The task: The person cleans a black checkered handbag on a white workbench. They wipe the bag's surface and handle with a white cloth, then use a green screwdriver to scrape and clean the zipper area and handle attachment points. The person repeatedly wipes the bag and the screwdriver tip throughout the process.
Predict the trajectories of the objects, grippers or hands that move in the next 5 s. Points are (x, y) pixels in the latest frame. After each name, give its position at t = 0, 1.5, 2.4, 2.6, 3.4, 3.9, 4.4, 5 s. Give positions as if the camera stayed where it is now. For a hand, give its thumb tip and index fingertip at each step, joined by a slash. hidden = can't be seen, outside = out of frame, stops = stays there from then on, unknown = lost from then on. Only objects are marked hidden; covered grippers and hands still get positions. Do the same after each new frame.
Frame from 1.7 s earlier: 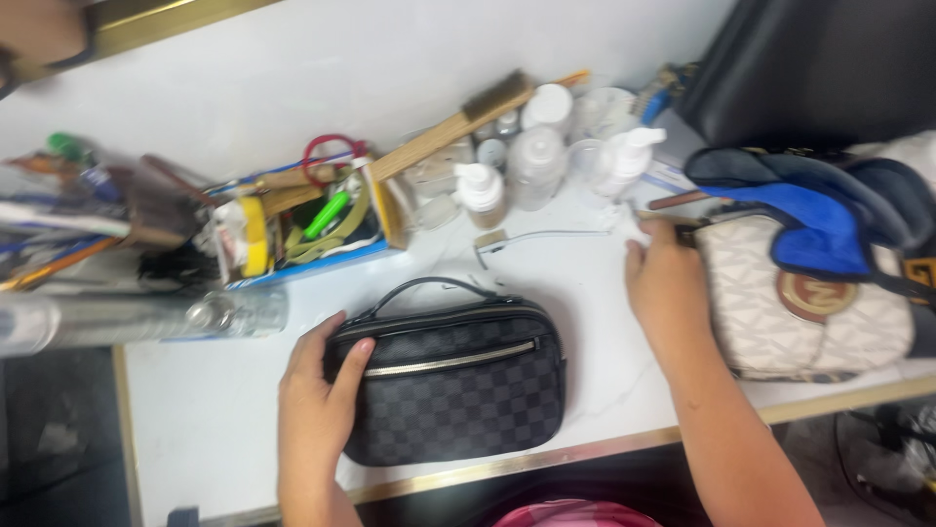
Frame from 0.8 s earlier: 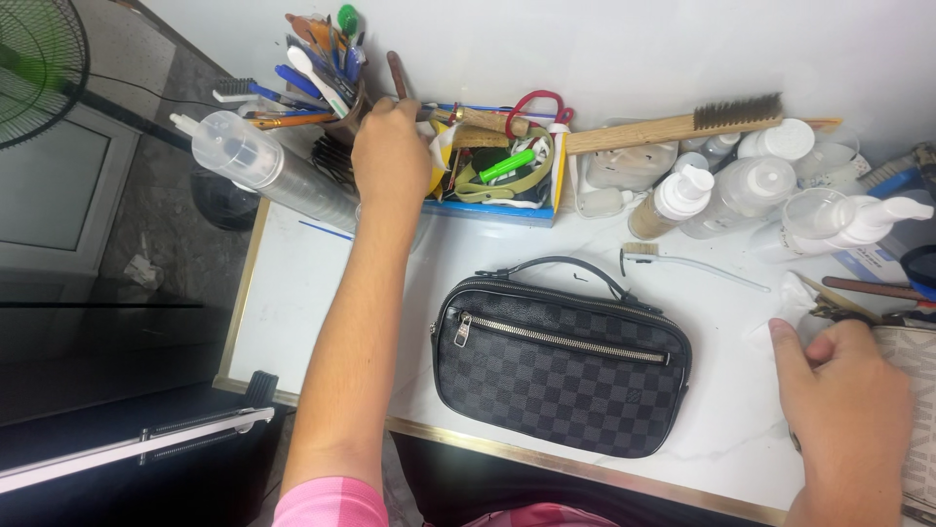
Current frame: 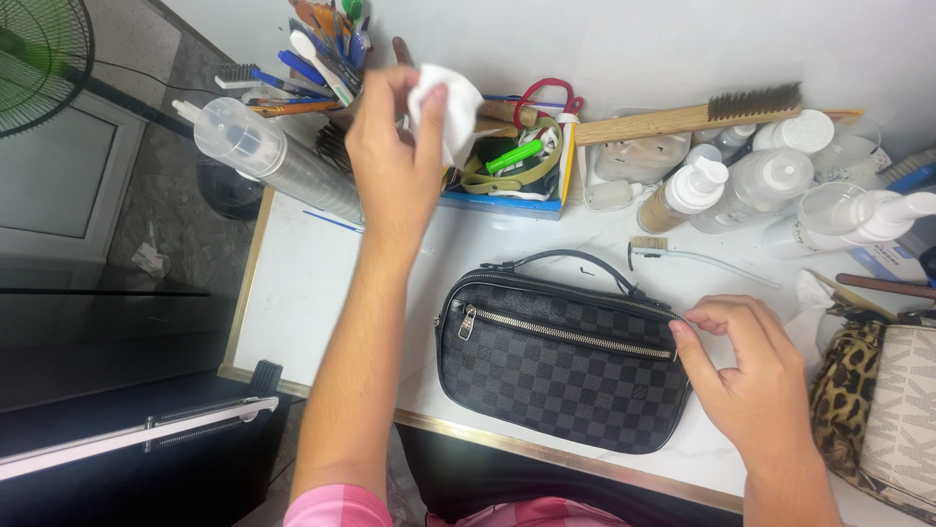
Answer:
white cloth pad: (446, 111) (542, 361) (441, 285) (469, 282) (509, 278) (622, 318) (650, 341) (666, 355)
white cloth piece: hidden hidden (588, 198) (555, 179) (555, 188) stops
left hand: (435, 92)/(418, 84) (537, 347)/(518, 338) (425, 265)/(425, 253) (462, 280)/(446, 241) (492, 276)/(486, 249) (590, 321)/(586, 308) (625, 350)/(642, 329) (657, 347)/(660, 320)
right hand: (675, 325)/(695, 313) (575, 336)/(570, 320) (604, 192)/(603, 181) (557, 183)/(557, 169) (558, 198)/(555, 185) (675, 329)/(634, 309) (665, 351)/(670, 333) (692, 369)/(700, 354)

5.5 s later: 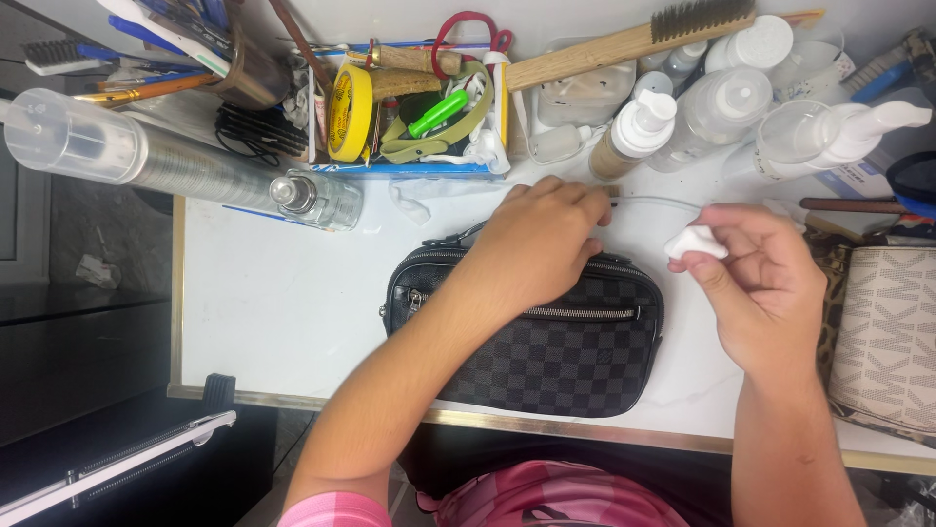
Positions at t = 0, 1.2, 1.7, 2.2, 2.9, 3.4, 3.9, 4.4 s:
black checkered handbag: (524, 329) (474, 316) stops
white cloth pad: (695, 244) (603, 268) (604, 271) (584, 278) (574, 297) (579, 298) (559, 290) (555, 268)
left hand: (602, 245)/(602, 222) (540, 307)/(537, 278) (538, 317)/(561, 264) (531, 308)/(556, 265) (523, 307)/(556, 246) (533, 307)/(550, 264) (524, 301)/(538, 264) (529, 304)/(513, 282)
right hand: (691, 259)/(708, 223) (604, 304)/(608, 290) (598, 310)/(599, 291) (568, 316)/(586, 317) (572, 319)/(590, 255) (592, 307)/(590, 281) (563, 312)/(567, 285) (568, 305)/(576, 295)

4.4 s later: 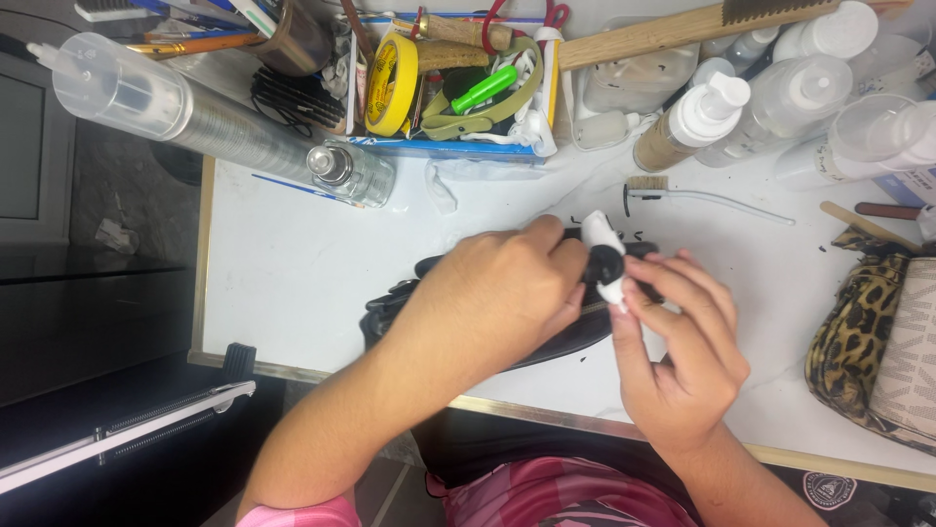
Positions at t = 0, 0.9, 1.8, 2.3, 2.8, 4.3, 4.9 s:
black checkered handbag: (509, 305) (529, 289) (534, 290) (529, 293) (531, 295) (521, 303) (514, 310)
white cloth pad: (605, 258) (623, 248) (623, 244) (620, 243) (623, 246) (650, 251) (651, 252)
left hand: (576, 294)/(562, 269) (590, 283)/(573, 268) (512, 313)/(518, 237) (506, 310)/(488, 250) (509, 316)/(493, 254) outside/(647, 524) (598, 405)/(609, 358)
right hand: (616, 297)/(627, 288) (632, 293)/(651, 293) (584, 327)/(630, 229) (585, 325)/(628, 236) (601, 317)/(659, 211) (641, 282)/(673, 247) (665, 274)/(684, 260)

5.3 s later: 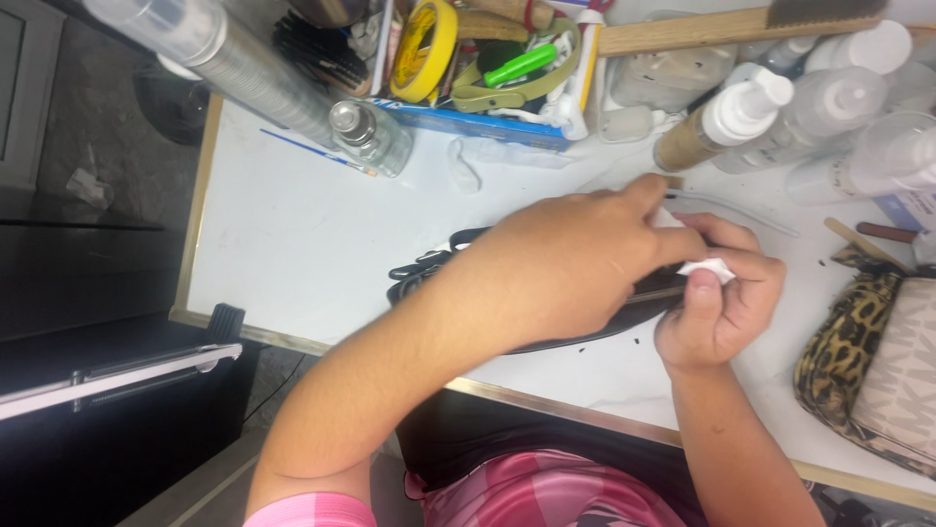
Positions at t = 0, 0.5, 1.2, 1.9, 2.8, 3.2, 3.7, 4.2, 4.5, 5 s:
black checkered handbag: (541, 290) (578, 294) (564, 286) (551, 250) (521, 299) stops
white cloth pad: (699, 261) (736, 252) (692, 270) (713, 261) (673, 296) (654, 310) (633, 333) (624, 333) (612, 320) (609, 335)
left hand: (638, 277)/(707, 250) (616, 290)/(691, 238) (621, 294)/(668, 248) (578, 254)/(549, 129) (648, 313)/(641, 271) (650, 328)/(645, 295) (616, 338)/(620, 268) (584, 346)/(607, 326) (609, 338)/(592, 311) (607, 346)/(604, 323)
right hand: (706, 271)/(716, 256) (764, 275)/(782, 270) (690, 272)/(695, 257) (722, 271)/(737, 262) (703, 306)/(723, 284) (699, 331)/(693, 314) (675, 331)/(704, 290) (669, 341)/(649, 328) (642, 332)/(660, 288) (641, 343)/(655, 311)

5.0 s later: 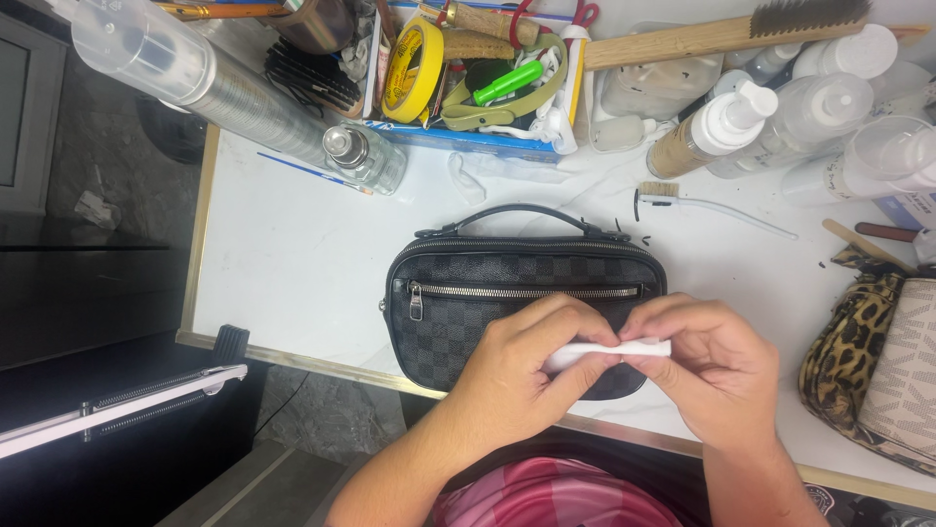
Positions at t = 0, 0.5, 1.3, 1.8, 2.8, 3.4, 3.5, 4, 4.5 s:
white cloth pad: (611, 351) (620, 346) (602, 361) (593, 334) (672, 275) (680, 270) stops
white cloth piece: (553, 126) (553, 126) (553, 126) (553, 126) (553, 126) (553, 126) (553, 126) (537, 73) (550, 56)
olive green strap: (505, 107) (505, 107) (505, 107) (505, 107) (505, 107) (505, 107) (505, 107) (511, 67) (517, 24)
left hand: (609, 364)/(605, 341) (608, 367)/(602, 326) (568, 359)/(589, 345) (579, 345)/(576, 310) (359, 89)/(351, 73) (437, 124)/(430, 108) (499, 151)/(500, 121) (498, 72)/(504, 68) (538, 119)/(511, 52)
right hand: (644, 358)/(657, 327) (625, 346)/(630, 326) (641, 350)/(620, 320) (610, 348)/(612, 305) (687, 275)/(682, 259) stops

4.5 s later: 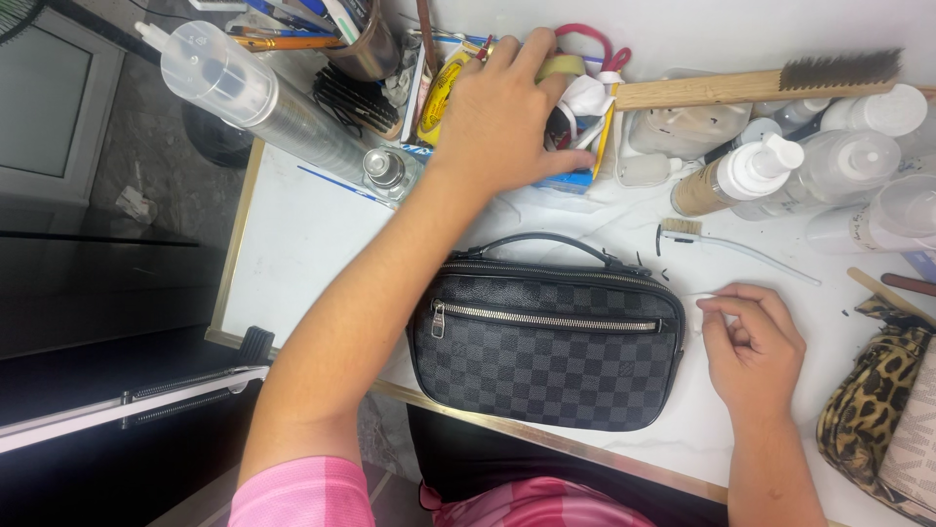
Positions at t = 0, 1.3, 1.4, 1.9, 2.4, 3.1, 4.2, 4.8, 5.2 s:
white cloth piece: (586, 97) hidden hidden hidden (592, 73) hidden hidden hidden hidden
left hand: (571, 156)/(550, 91) (563, 125)/(570, 112) (566, 124)/(576, 118) (548, 122)/(551, 120) (555, 117)/(550, 116) (571, 137)/(563, 134) (574, 180)/(581, 153) (578, 162)/(579, 127) (574, 152)/(578, 139)
right hand: (710, 309)/(706, 300) (589, 190)/(583, 165) (590, 191)/(583, 167) (592, 199)/(585, 171) (592, 199)/(584, 169) (590, 206)/(586, 176) (590, 200)/(594, 183) (589, 201)/(591, 180) (596, 198)/(604, 155)

